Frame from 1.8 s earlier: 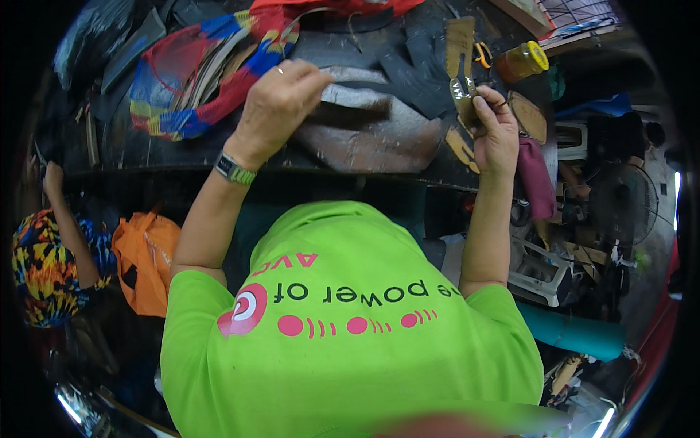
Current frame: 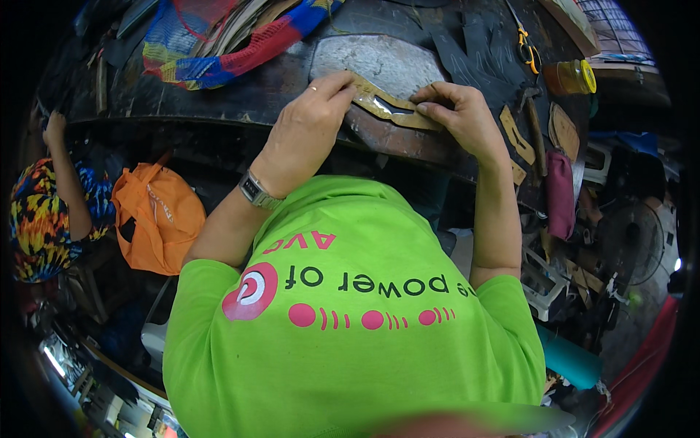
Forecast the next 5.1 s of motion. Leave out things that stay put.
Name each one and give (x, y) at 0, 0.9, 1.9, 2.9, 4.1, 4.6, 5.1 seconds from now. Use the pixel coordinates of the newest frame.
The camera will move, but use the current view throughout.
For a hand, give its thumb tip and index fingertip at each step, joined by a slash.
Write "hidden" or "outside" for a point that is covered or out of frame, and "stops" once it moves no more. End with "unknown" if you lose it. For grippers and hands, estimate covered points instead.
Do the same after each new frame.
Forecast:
thin marking pen: (435, 92) hidden hidden (515, 111) (432, 101) (425, 96) (425, 106)
left hand: (345, 108)/(355, 87) (348, 121)/(365, 99) (351, 143)/(360, 112) (350, 165)/(402, 118) (358, 147)/(403, 119) stops
right hand: (420, 106)/(417, 96) (431, 130)/(432, 107) (433, 132)/(428, 111) (505, 102)/(488, 87) (415, 105)/(417, 96) (408, 99)/(405, 92) (412, 113)/(408, 102)

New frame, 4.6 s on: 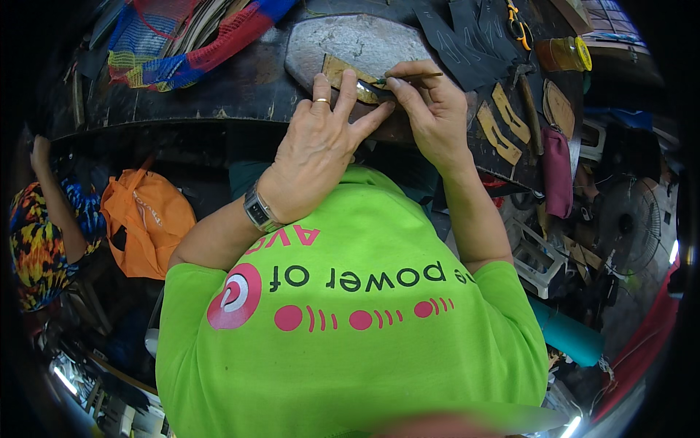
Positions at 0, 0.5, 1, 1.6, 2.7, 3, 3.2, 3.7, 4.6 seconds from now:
tan slotted cardboard template: (370, 85) (369, 87) (374, 91) (377, 90) (505, 43) (503, 46) (513, 52) (383, 73) (372, 80)
black leather piece: (374, 90) (374, 91) (378, 92) (378, 89) (447, 45) stops
black leather piece: hidden hidden hidden hidden outside outside (393, 44) (347, 75) (373, 80)
thin marking pen: (411, 77) (412, 87) (436, 89) hidden (531, 72) (534, 69) (538, 77) (413, 68) (407, 76)
left hand: (345, 133)/(387, 100) (342, 137)/(386, 101) (341, 145)/(389, 101) (346, 151)/(389, 90) outside outside (348, 42)/(357, 30) (325, 73)/(325, 60) (323, 71)/(326, 54)
right hand: (393, 81)/(390, 74) (398, 95)/(393, 83) (422, 90)/(416, 84) (418, 101)/(418, 78) (512, 77)/(513, 65) (515, 79)/(514, 65) (526, 81)/(525, 66) (416, 78)/(409, 62) (403, 83)/(401, 70)

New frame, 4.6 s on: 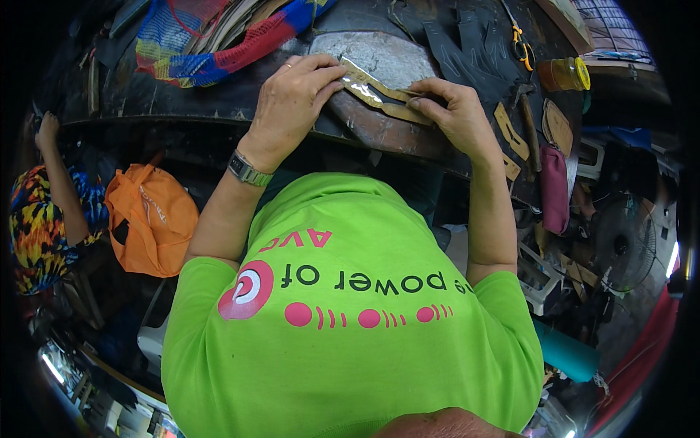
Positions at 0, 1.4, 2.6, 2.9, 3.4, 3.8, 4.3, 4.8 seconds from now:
thin marking pen: (416, 93) (413, 86) (430, 97) (438, 114) (437, 116) (446, 110) (426, 127) (428, 122)
left hand: (338, 83)/(342, 67) (338, 94)/(353, 78) (346, 148)/(392, 107) (349, 147)/(392, 106) (348, 150)/(397, 107) stops
right hand: (412, 100)/(410, 87) (408, 97)/(408, 89) (430, 117)/(430, 93) (423, 124)/(428, 93) (426, 120)/(427, 94) (453, 86)/(448, 79) (448, 80)/(441, 70) (447, 125)/(445, 118)

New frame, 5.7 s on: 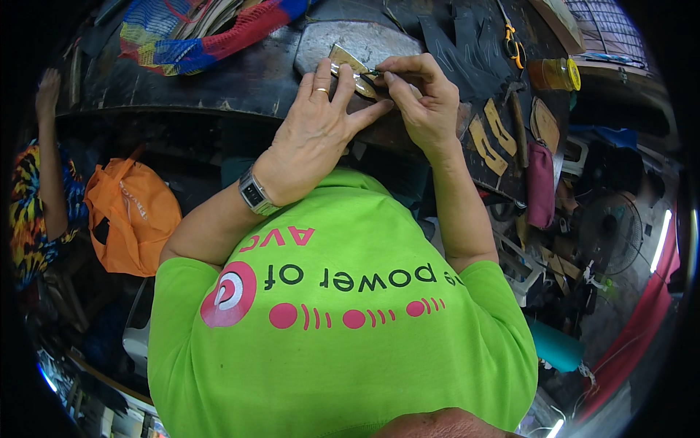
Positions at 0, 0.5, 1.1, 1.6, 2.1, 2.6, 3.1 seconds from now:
tan slotted cardboard template: (366, 77) (376, 82) (369, 78) (373, 82) (377, 87) (370, 83) (365, 81)
thin marking pen: (392, 73) (430, 86) (394, 73) (416, 87) (445, 87) (578, 159) (581, 178)
left hand: (337, 134)/(392, 95) (343, 131)/(389, 98) (343, 128)/(388, 99) (334, 136)/(394, 97) (338, 140)/(389, 98) (318, 138)/(379, 93) (306, 134)/(372, 90)
right hand: (388, 76)/(386, 66) (419, 85)/(420, 80) (388, 74)/(389, 67) (404, 92)/(402, 82) (439, 80)/(434, 79) (577, 149)/(570, 147) (579, 170)/(573, 170)

